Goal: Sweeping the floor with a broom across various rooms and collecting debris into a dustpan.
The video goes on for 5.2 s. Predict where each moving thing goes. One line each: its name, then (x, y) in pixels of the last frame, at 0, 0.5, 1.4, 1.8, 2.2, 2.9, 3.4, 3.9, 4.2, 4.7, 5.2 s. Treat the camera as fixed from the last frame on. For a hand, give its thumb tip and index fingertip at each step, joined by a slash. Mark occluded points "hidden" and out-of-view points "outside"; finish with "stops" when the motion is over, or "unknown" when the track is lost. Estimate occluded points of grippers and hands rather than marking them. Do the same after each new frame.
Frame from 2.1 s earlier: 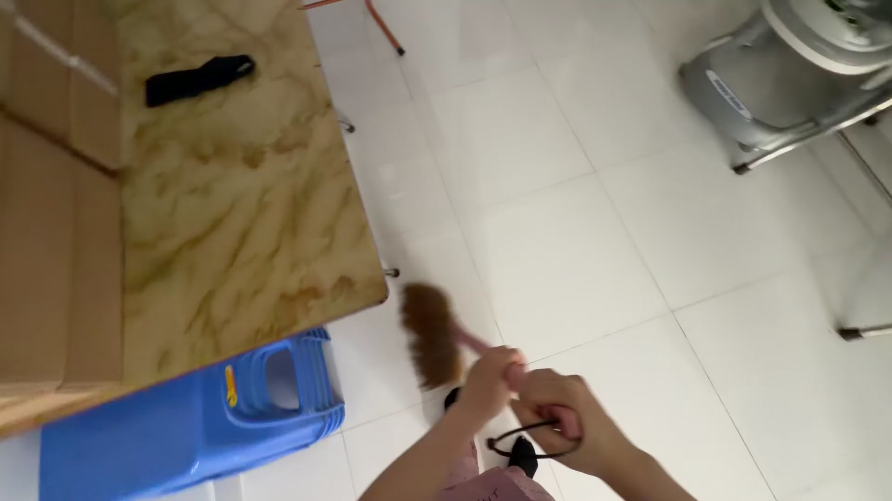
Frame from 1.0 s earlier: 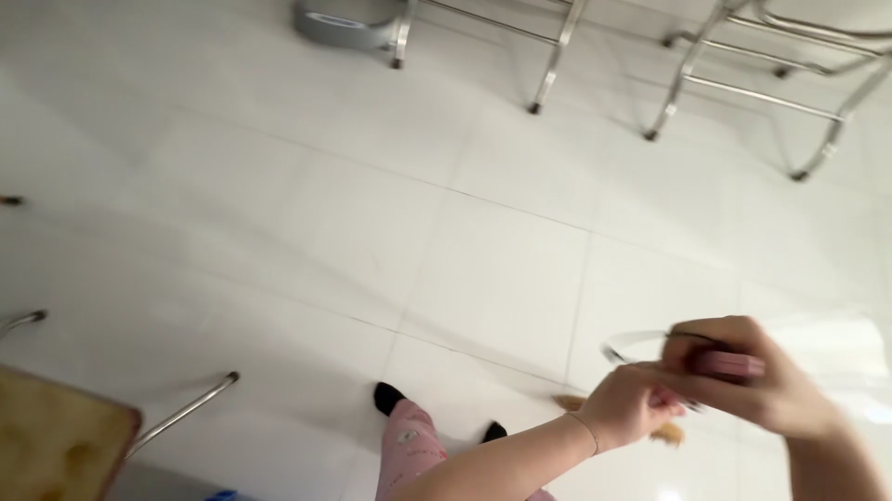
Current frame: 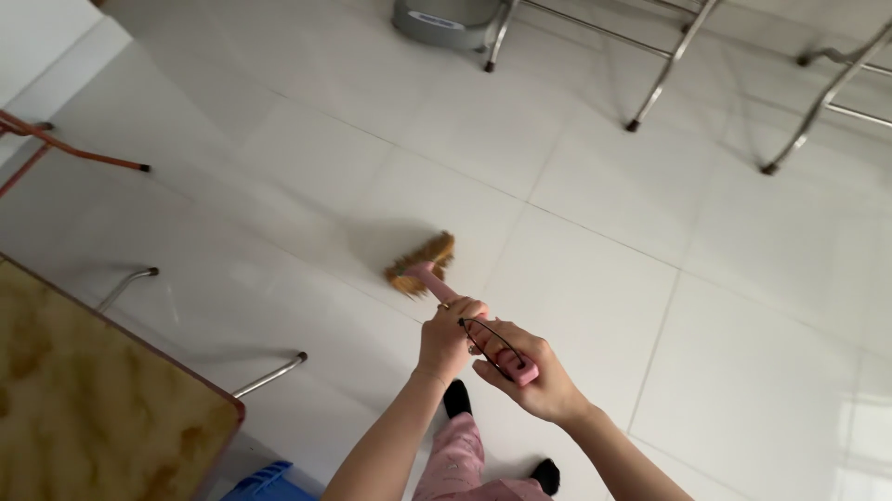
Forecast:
pink-handled broom with brown bristles: (449, 296) (516, 245) (868, 450) (731, 327) (575, 155) (850, 230) (883, 237) (633, 132) (619, 61) (811, 111) outside
left hand: (477, 328)/(478, 322) (567, 286)/(582, 278) outside (733, 343)/(763, 350) (636, 209)/(662, 206) (692, 166)/(695, 165) (709, 123)/(705, 126) (577, 139)/(573, 138) (501, 88)/(499, 84) (588, 46)/(600, 54) (683, 8)/(692, 18)
right hand: (476, 367)/(491, 367) (618, 314)/(619, 323) (798, 456)/(792, 473) (681, 340)/(683, 350) (609, 189)/(580, 181) outside/(888, 267) (876, 252)/outside (646, 161)/(646, 162) (659, 81)/(651, 85) outside/(886, 143) outside

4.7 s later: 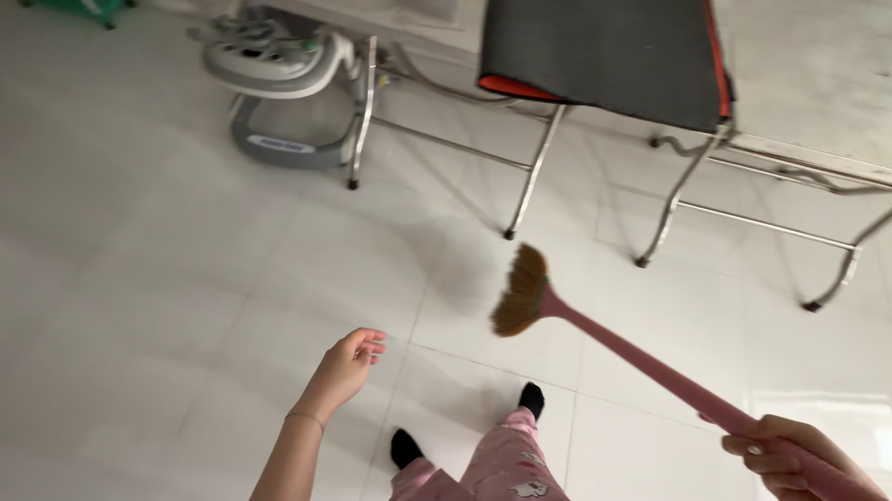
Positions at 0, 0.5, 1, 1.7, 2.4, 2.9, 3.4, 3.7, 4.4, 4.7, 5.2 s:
pink-handled broom with brown bristles: (641, 362) (745, 305) (587, 289) (560, 213) (325, 283) (382, 267) (312, 319) (218, 324) (202, 370) (168, 254) (65, 300)
left hand: (359, 348)/(384, 341) (473, 277)/(491, 273) (470, 288)/(480, 284) (349, 397)/(365, 375) outside (223, 480)/(245, 442) outside outside (180, 456)/(178, 434) (180, 469)/(180, 448) outside
right hand: (745, 424)/(718, 429) (741, 327)/(748, 336) (595, 316)/(596, 318) (592, 225)/(599, 236) (339, 291)/(347, 287) (430, 255)/(429, 271) (341, 303)/(344, 309) (253, 325)/(259, 317) (215, 301)/(219, 298) (184, 197)/(189, 195) (111, 250)/(120, 264)

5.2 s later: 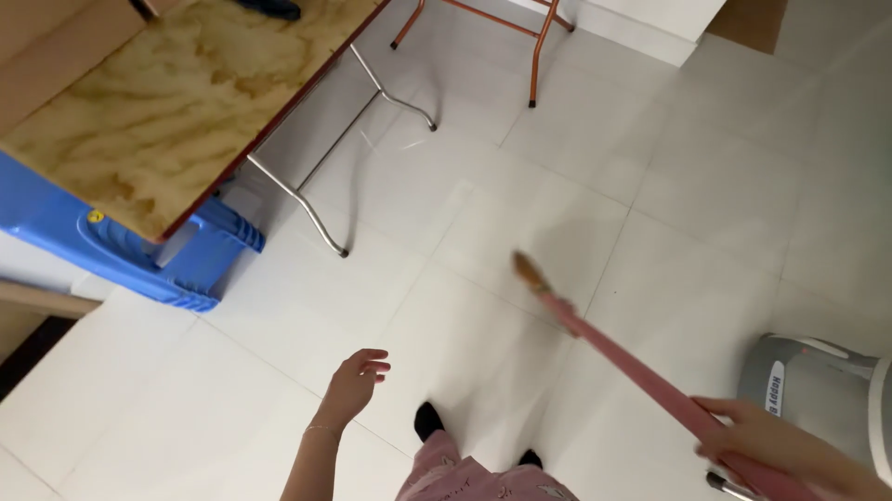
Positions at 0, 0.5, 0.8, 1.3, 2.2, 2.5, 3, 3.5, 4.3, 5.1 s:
pink-handled broom with brown bristles: (627, 366) (377, 330) (432, 290) (626, 216) (405, 135) (500, 143) (599, 158) (532, 3) (676, 134) outside
left hand: (366, 374)/(389, 358) (321, 365)/(344, 349) (326, 361)/(343, 346) (445, 237)/(461, 231) (343, 162)/(358, 159) (369, 150)/(388, 154) (400, 140)/(416, 146) (433, 107)/(446, 111) (530, 18)/(536, 26) outside
right hand: (695, 448)/(667, 420) (433, 350)/(433, 359) (500, 298)/(502, 308) (674, 252)/(676, 256) (439, 158)/(444, 160) (532, 175)/(538, 183) (599, 191)/(598, 201) (553, 28)/(557, 35) (712, 166)/(713, 171) (630, 0)/(632, 5)

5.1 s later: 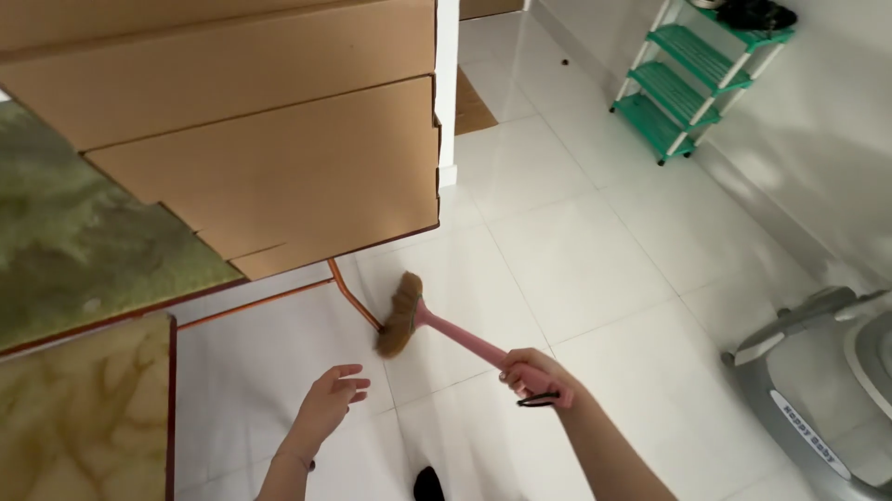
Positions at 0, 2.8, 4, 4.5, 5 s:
pink-handled broom with brown bristles: (463, 338) (628, 170) (622, 125) (677, 225) (669, 219)
left hand: (349, 390)/(366, 373) (545, 170)/(548, 174) (533, 99)/(535, 107) (588, 88)/(593, 97) (586, 94)/(593, 106)
right hand: (508, 366)/(517, 372) (661, 202)/(634, 205) (652, 142)/(656, 148) (673, 257)/(666, 262) (633, 224)/(630, 232)

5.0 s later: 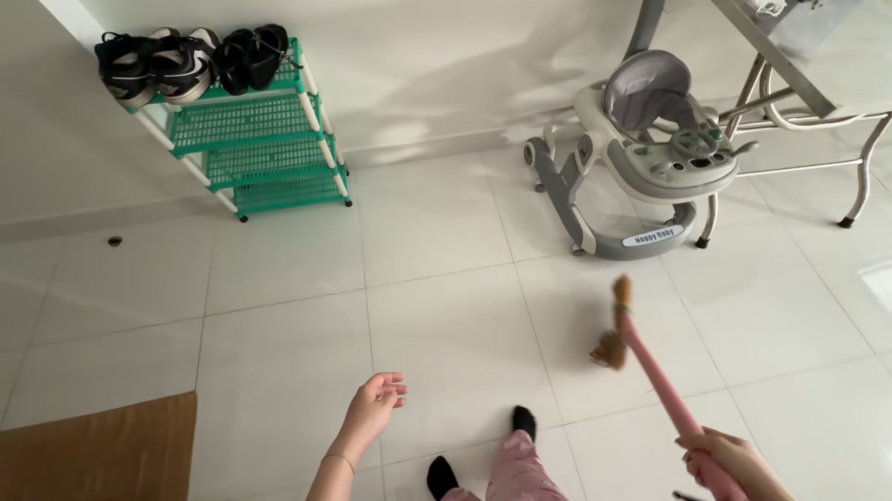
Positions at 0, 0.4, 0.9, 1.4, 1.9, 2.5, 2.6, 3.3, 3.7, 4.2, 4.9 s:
pink-handled broom with brown bristles: (655, 376) (622, 379) (579, 384) outside outside (644, 314) (701, 326) outside (865, 329) (702, 268) outside
left hand: (386, 394)/(404, 382) (377, 395)/(387, 379) (485, 356)/(492, 345) (622, 322)/(631, 318) (589, 299)/(598, 296) (562, 306)/(570, 299) (581, 314)/(588, 303) (732, 312)/(743, 310) (628, 235)/(633, 223) (630, 248)/(633, 238) (854, 243)/(868, 240)

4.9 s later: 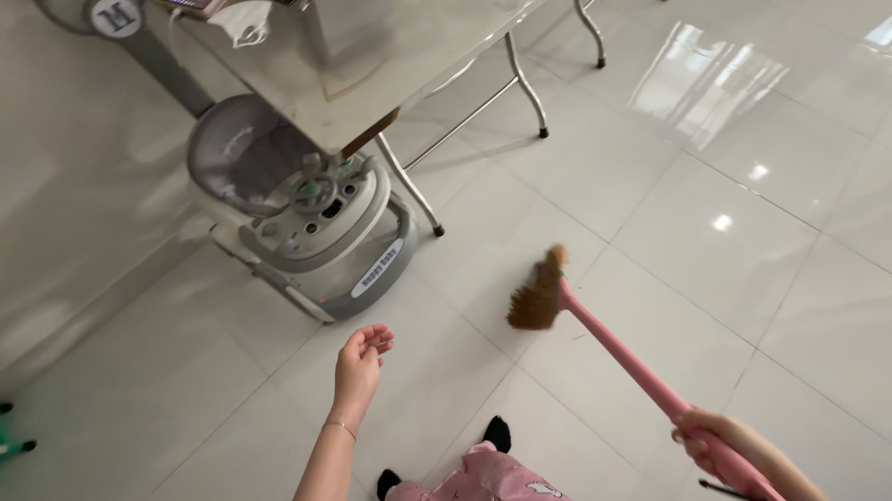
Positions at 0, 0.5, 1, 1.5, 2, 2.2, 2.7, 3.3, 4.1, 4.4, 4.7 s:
pink-handled broom with brown bristles: (617, 351) (491, 287) (543, 287) (528, 199) (546, 141) (585, 155) (626, 200) (545, 425) (668, 148) (712, 121) (714, 194)
left hand: (369, 352)/(387, 331) (380, 322)/(399, 306) (372, 226)/(391, 216) (416, 217)/(435, 211) (442, 163)/(456, 157) (472, 150)/(487, 145) (521, 122)/(543, 128) (529, 156)/(554, 164) (513, 76)/(529, 83) (523, 61)/(538, 66) (542, 73)/(557, 81)
right hand: (677, 417)/(672, 420) (528, 338)/(530, 344) (573, 348)/(575, 357) (540, 261)/(535, 258) (573, 174)/(572, 182) (610, 193)/(609, 201) (632, 254)/(629, 254) outside (683, 171)/(669, 172) (727, 159)/(701, 155) (744, 247)/(711, 236)

